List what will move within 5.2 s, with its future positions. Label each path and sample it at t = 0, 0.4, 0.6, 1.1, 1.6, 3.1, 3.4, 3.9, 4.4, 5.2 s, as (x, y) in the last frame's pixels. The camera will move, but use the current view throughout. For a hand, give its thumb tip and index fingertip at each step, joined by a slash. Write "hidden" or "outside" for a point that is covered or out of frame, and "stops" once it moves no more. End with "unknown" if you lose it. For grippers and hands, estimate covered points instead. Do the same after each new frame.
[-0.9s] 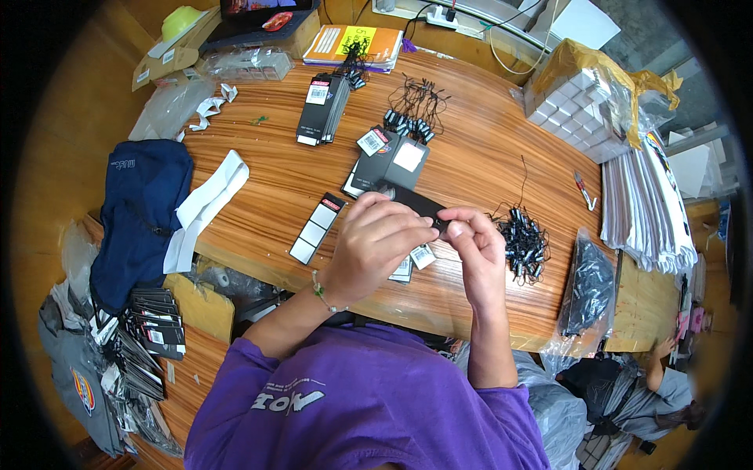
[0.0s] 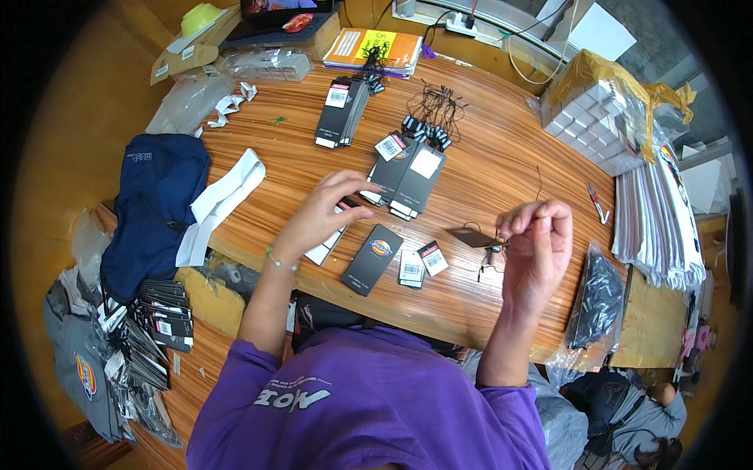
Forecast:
black hang tag with barcode label and string: (474, 239) (465, 238) (458, 243) hidden hidden (464, 262) (451, 226) (442, 228) (445, 245) (425, 239)
narrow tag with white panels: (326, 239) (330, 231) (343, 228) (432, 245) (435, 243) (443, 226) hidden hidden hidden hidden
left hand: (371, 223)/(376, 189) (338, 226)/(346, 190) (350, 217)/(350, 195) (439, 230)/(440, 213) (451, 237)/(454, 220) (465, 247)/(460, 207) (464, 241)/(465, 205) (442, 212)/(439, 197) (450, 228)/(462, 212) (441, 210)/(442, 197)
right hand: (543, 217)/(541, 212) (542, 220)/(542, 212) (500, 228)/(506, 212) (461, 229)/(467, 229) (468, 226)/(474, 219) (501, 191)/(494, 187) (505, 192)/(499, 186) (561, 196)/(554, 188) (560, 205)/(553, 196) (488, 216)/(487, 199)

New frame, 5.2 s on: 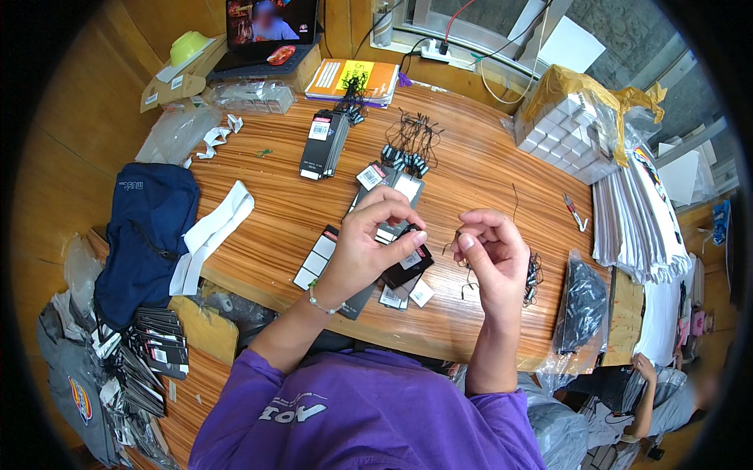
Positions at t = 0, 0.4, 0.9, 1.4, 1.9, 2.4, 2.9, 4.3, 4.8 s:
black hang tag with barcode label and string: (406, 262) (426, 244) (407, 249) (415, 248) (413, 240) (372, 196) stops
black hang tag with colourful logo: (358, 298) (358, 298) (358, 298) (358, 298) (358, 298) (358, 298) (358, 298) (358, 281) (367, 288)
small barcode tag with red stripe: (419, 291) (419, 291) (419, 291) (419, 291) (419, 291) (419, 291) (419, 291) (412, 294) (399, 296)
left hand: (419, 235)/(419, 222) (419, 237)/(418, 224) (398, 237)/(392, 233) (401, 239)/(396, 231) (420, 246)/(412, 204) (382, 186)/(381, 163) (379, 203)/(365, 160) (358, 273)/(361, 251) (372, 273)/(377, 260)
right hand: (462, 237)/(460, 222) (442, 245)/(450, 223) (420, 249)/(427, 231) (415, 257)/(417, 240) (455, 208)/(436, 216) (447, 82)/(439, 95) (406, 110)/(405, 118) (417, 291)/(419, 286) (405, 291)/(411, 283)

